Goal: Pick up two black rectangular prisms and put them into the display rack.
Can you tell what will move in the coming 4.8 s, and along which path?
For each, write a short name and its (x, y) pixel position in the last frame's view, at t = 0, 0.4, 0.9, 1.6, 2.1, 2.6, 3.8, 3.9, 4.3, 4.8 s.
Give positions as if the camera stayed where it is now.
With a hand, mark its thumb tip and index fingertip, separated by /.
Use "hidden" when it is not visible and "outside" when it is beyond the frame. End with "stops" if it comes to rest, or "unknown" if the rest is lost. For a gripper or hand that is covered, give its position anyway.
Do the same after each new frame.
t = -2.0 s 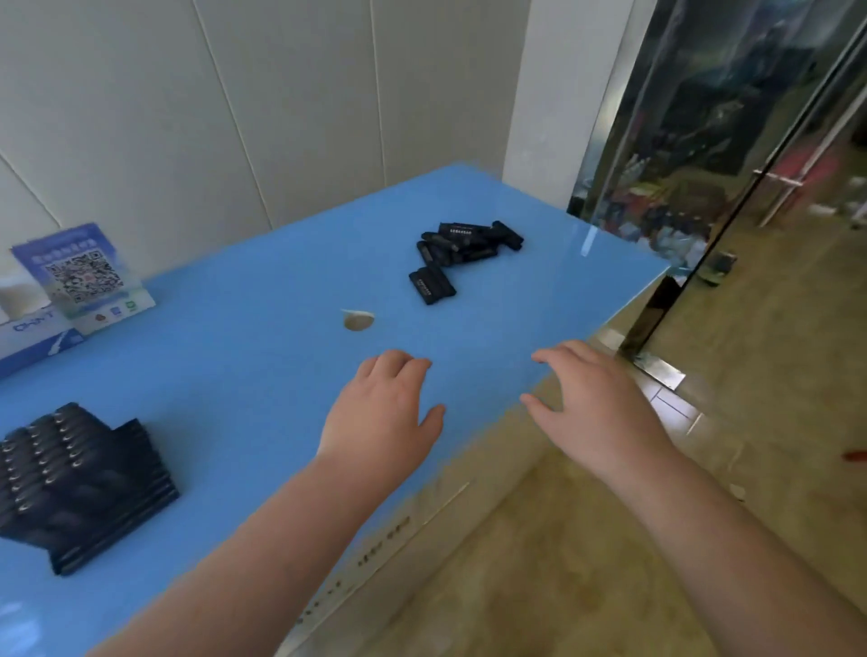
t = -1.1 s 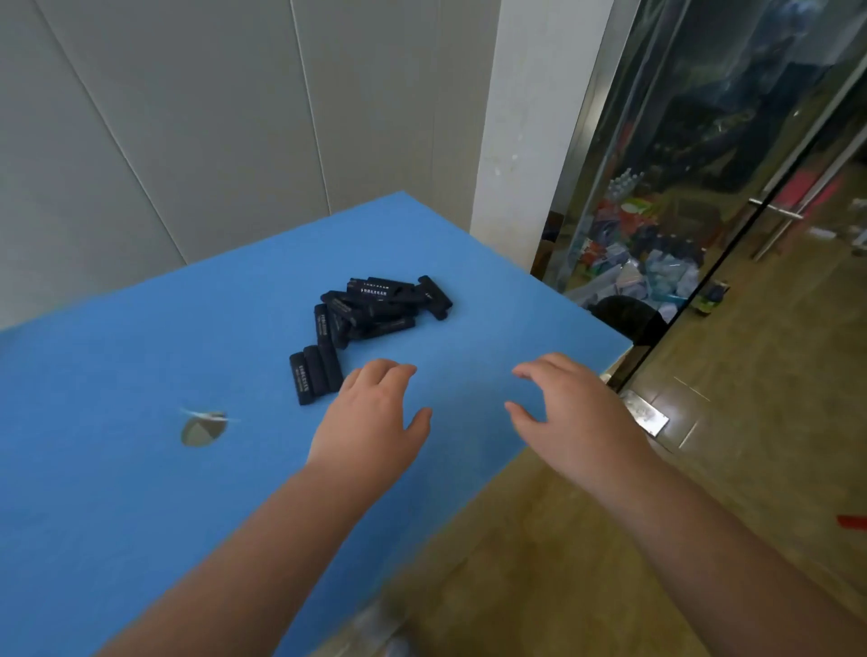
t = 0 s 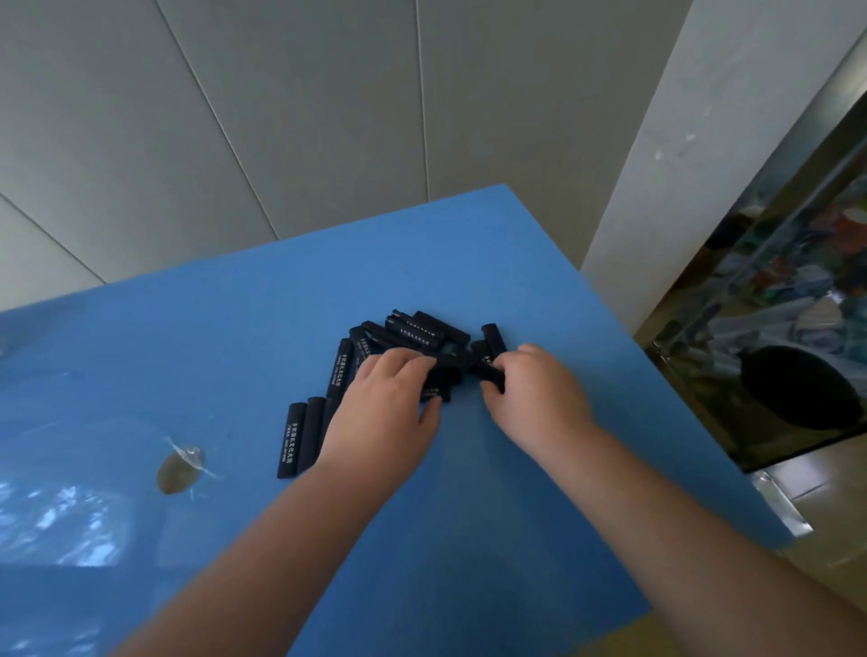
black rectangular lighter: (481, 370) (533, 376) (561, 354) (440, 405) outside outside outside outside outside outside
black rectangular lighter: hidden hidden (473, 333) (351, 437) outside outside outside outside outside outside
left hand: (435, 396)/(428, 356) (466, 377)/(460, 354) (467, 342)/(466, 336) (354, 441)/(363, 429) outside outside outside outside outside outside
right hand: (486, 377)/(500, 383) (543, 381)/(529, 395) (562, 370)/(550, 377) (440, 421)/(430, 402) outside outside outside outside outside outside

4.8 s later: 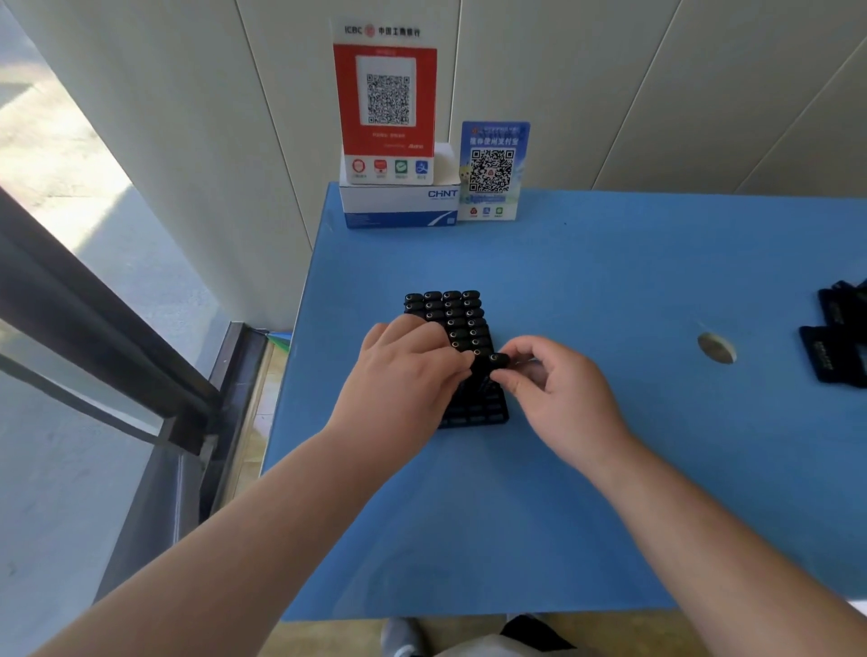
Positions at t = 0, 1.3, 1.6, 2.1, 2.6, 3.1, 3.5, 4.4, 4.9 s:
black rectangular lighter: (850, 357) (850, 357) (850, 357) (850, 357) (850, 357) (850, 357) (850, 357) (850, 357) outside
left hand: (463, 363)/(464, 365) (451, 379)/(452, 368) (454, 378)/(454, 359) (681, 462)/(675, 400) outside outside outside (839, 350)/(831, 342) (835, 354)/(836, 343)
right hand: (494, 373)/(496, 366) (490, 381)/(484, 372) (498, 396)/(502, 375) (819, 486)/(838, 445) outside outside outside outside outside/(851, 354)

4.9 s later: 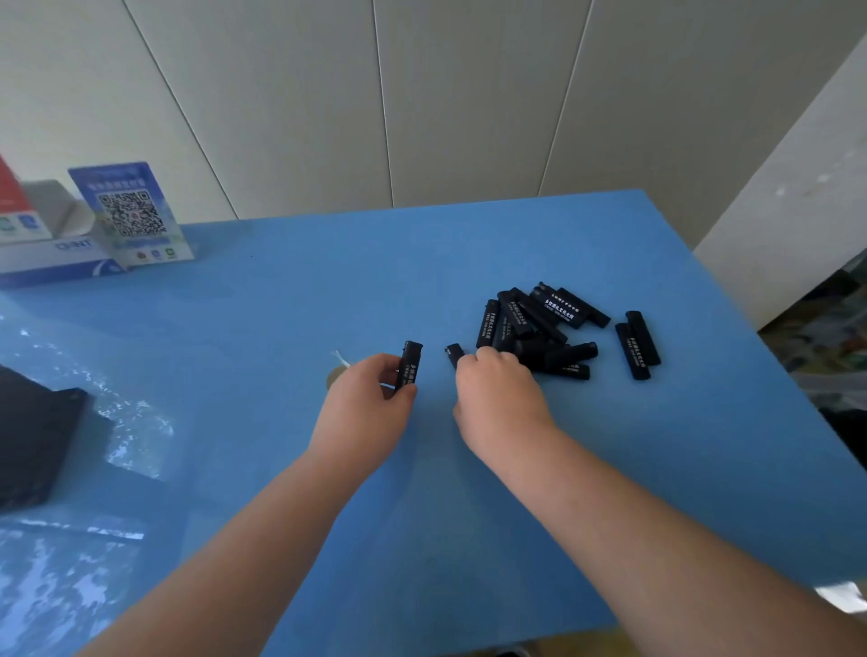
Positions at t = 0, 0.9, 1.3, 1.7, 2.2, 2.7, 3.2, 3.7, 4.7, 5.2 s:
black rectangular lighter: (408, 367) (470, 415) (361, 536) outside outside outside outside outside outside outside
black rectangular lighter: (501, 384) (555, 406) (474, 480) outside outside outside outside outside outside outside
left hand: (407, 383)/(413, 370) (476, 426)/(481, 408) (371, 547)/(374, 528) outside outside outside outside outside outside outside
right hand: (474, 398)/(466, 375) (554, 414)/(544, 414) (481, 495)/(468, 498) outside outside outside outside outside outside outside

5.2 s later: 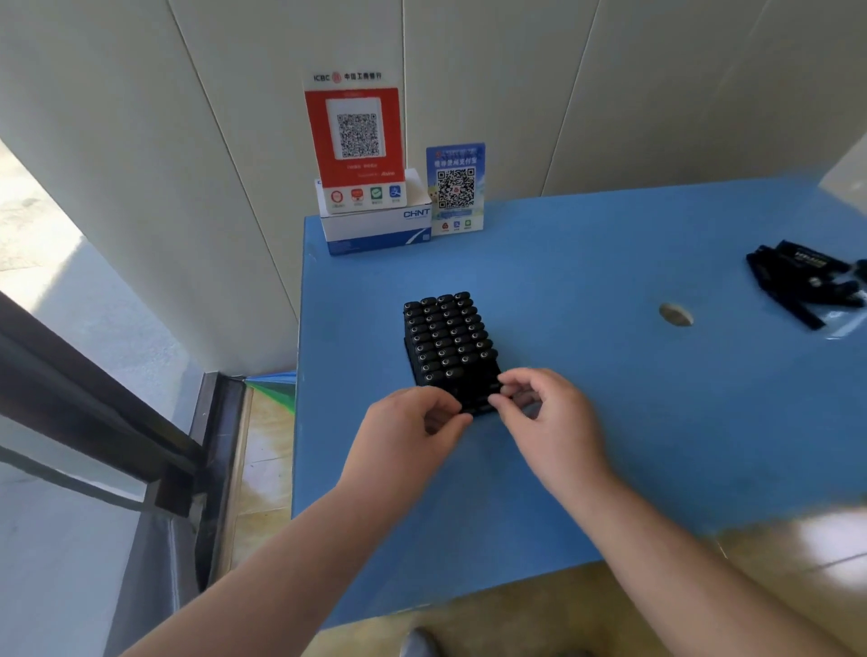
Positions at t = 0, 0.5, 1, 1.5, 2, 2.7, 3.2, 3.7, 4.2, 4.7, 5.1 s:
black rectangular lighter: hidden hidden hidden hidden hidden (827, 275) (844, 260) (855, 261) outside outside (820, 376)
black rectangular lighter: (843, 289) (843, 289) (843, 289) (843, 289) (843, 289) (843, 289) (843, 289) (840, 292) outside outside (847, 360)
left hand: (465, 418)/(463, 417) (663, 410)/(650, 360) outside outside outside (829, 274)/(810, 274) (842, 264)/(829, 248) (835, 252)/(842, 272) outside outside (823, 387)/(824, 378)
right hand: (495, 400)/(496, 384) (785, 452)/(798, 406) outside outside outside outside outside (861, 288)/(851, 292) outside outside outside/(859, 371)

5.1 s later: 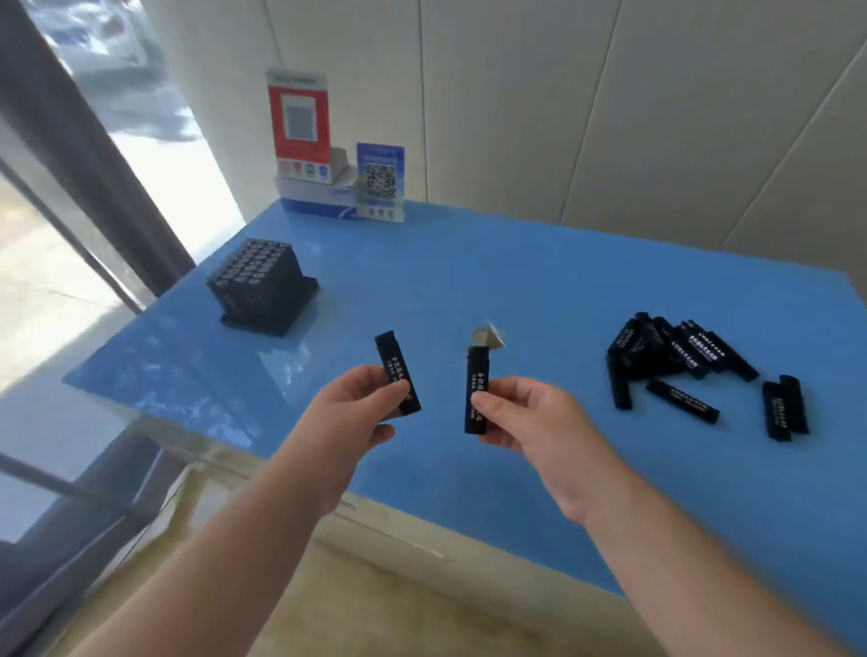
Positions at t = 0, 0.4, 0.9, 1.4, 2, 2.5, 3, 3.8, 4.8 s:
black rectangular lighter: (397, 373) (134, 437) (117, 381) (173, 284) (226, 281) (237, 293) (234, 291) hidden hidden
black rectangular lighter: (477, 390) (236, 441) (196, 385) (241, 317) (264, 308) (262, 298) (269, 304) hidden hidden
left hand: (403, 387)/(413, 382) (144, 448)/(153, 428) (125, 388)/(133, 375) (181, 282)/(179, 272) (230, 280)/(242, 269) (231, 291)/(238, 291) (230, 294)/(234, 288) (259, 335)/(280, 305) (522, 508)/(555, 456)
right hand: (479, 398)/(468, 399) (223, 456)/(224, 449) (182, 390)/(184, 380) (235, 309)/(234, 305) (256, 300)/(257, 295) (257, 300)/(246, 288) (261, 309)/(257, 297) (322, 352)/(334, 334) (610, 594)/(655, 566)

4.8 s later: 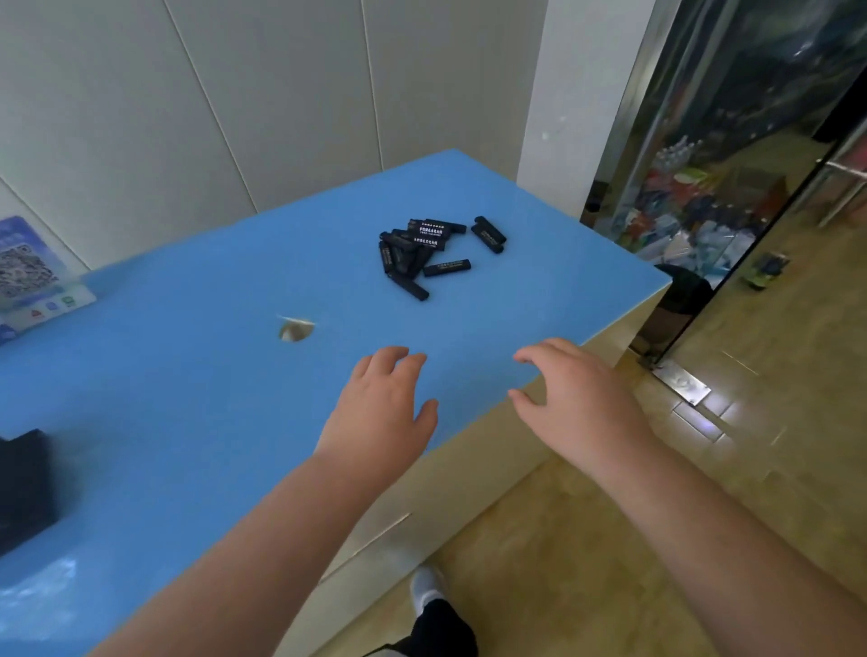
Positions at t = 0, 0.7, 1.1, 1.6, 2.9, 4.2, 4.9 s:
black rectangular lighter: (409, 284) (409, 284) (387, 284) (418, 255) (230, 467) outside outside
black rectangular lighter: (447, 267) (447, 267) (443, 268) (459, 257) (306, 377) outside outside
left hand: (433, 394)/(420, 348) (435, 288)/(417, 283) (389, 290)/(379, 292) (423, 262)/(427, 253) (237, 473)/(235, 454) outside outside
right hand: (510, 381)/(514, 348) (480, 269)/(478, 255) (453, 263)/(455, 267) (465, 263)/(465, 263) (313, 380)/(307, 381) outside outside

